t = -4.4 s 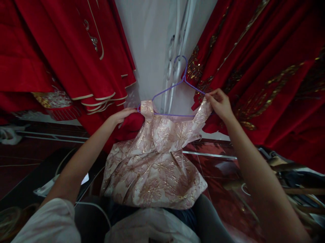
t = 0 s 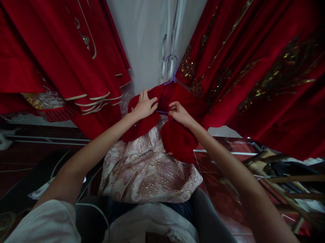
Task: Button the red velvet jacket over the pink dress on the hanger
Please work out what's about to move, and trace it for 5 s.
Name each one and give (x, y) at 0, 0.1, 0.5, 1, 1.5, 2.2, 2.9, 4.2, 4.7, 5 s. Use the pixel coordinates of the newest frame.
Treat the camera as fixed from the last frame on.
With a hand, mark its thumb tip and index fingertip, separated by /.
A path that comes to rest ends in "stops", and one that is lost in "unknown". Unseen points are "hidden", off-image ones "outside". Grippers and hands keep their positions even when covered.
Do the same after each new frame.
left hand: (157, 105)/(156, 104) (157, 110)/(157, 109) (160, 122)/(159, 117) (161, 116)/(162, 110) (160, 116)/(160, 115) (165, 118)/(165, 117) (162, 123)/(165, 117) (153, 125)/(157, 120) (151, 123)/(152, 123) (145, 121)/(142, 118)
right hand: (168, 113)/(169, 107) (170, 114)/(171, 108) (168, 113)/(169, 109) (167, 119)/(167, 113) (169, 117)/(169, 112) (169, 116)/(168, 112) (165, 129)/(170, 114) (163, 127)/(163, 127) (152, 123)/(155, 119) (151, 122)/(153, 120)

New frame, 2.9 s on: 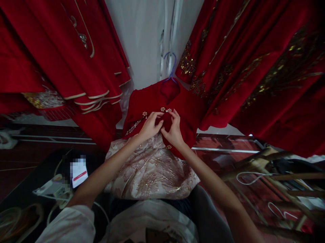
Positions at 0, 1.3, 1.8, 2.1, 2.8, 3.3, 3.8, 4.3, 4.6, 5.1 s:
left hand: (162, 121)/(164, 115) (153, 123)/(156, 118) (150, 121)/(151, 121) (145, 119)/(142, 116) (141, 115)/(141, 116) (146, 119)/(145, 117) (145, 121)/(144, 117) (150, 140)/(147, 138) (149, 139)/(149, 137) (147, 135)/(148, 134)
right hand: (165, 127)/(169, 112) (162, 125)/(163, 124) (151, 121)/(154, 117) (150, 120)/(152, 118) (149, 118)/(146, 116) (149, 117)/(147, 116) (150, 117)/(148, 115) (157, 138)/(158, 136) (156, 143)/(158, 137) (150, 139)/(153, 133)

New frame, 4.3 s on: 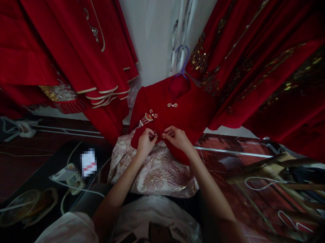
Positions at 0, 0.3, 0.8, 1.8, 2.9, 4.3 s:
left hand: (157, 137)/(154, 135) (156, 136)/(156, 134) (154, 132)/(155, 131) (155, 135)/(154, 133) (156, 130)/(154, 129) (171, 111)/(171, 106)
right hand: (164, 136)/(165, 133) (163, 140)/(165, 134) (157, 136)/(160, 130) (159, 132)/(159, 131) (159, 135)/(161, 133) (167, 142)/(166, 139)

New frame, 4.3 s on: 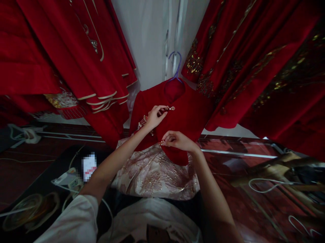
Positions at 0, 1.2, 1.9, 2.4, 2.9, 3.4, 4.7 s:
red velvet jacket: (170, 118) (169, 100) (167, 97) (136, 125) stops
pink brocade dress: (155, 172) (155, 172) (155, 172) (159, 153) (159, 157) (160, 158) (159, 155)
left hand: (167, 113)/(167, 109) (153, 99)/(151, 100) (146, 97)/(144, 97) (145, 95)/(144, 100) (145, 110)/(144, 114) (165, 117)/(164, 119) (141, 112)/(142, 113)
right hand: (163, 143)/(163, 141) (177, 98)/(188, 99) (196, 96)/(199, 103) (210, 96)/(208, 97) (207, 113)/(206, 115) (214, 108)/(213, 109) (207, 89)/(208, 91)

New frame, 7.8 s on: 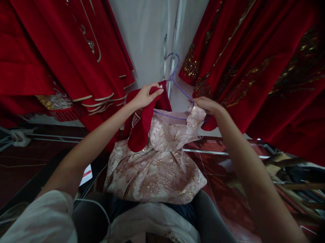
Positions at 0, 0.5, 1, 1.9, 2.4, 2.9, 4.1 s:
red velvet jacket: (145, 113) (146, 112) (157, 100) (165, 101) stops
left hand: (165, 90)/(160, 93) (159, 94)/(154, 98) (146, 102)/(143, 105) (151, 109)/(150, 111) (152, 110)/(151, 110) (154, 110)/(153, 111) (153, 113)/(150, 115)
right hand: (186, 98)/(192, 106) (172, 106)/(173, 109) (203, 97)/(204, 90) (204, 124)/(205, 119) (216, 123)/(220, 117) unknown

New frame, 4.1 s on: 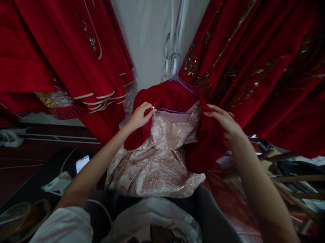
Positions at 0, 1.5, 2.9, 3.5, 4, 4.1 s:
red velvet jacket: (169, 100) (169, 114) (171, 112) (169, 115) (166, 117) (166, 116)
left hand: (156, 110)/(153, 113) (167, 116)/(167, 117) (166, 126)/(174, 117) (152, 138)/(155, 130) (170, 144)/(172, 138) (168, 143)/(170, 136)
right hand: (207, 116)/(205, 107) (171, 113)/(170, 110) (165, 129)/(175, 113) (164, 134)/(170, 124) (171, 132)/(171, 128) (170, 130)/(172, 127)

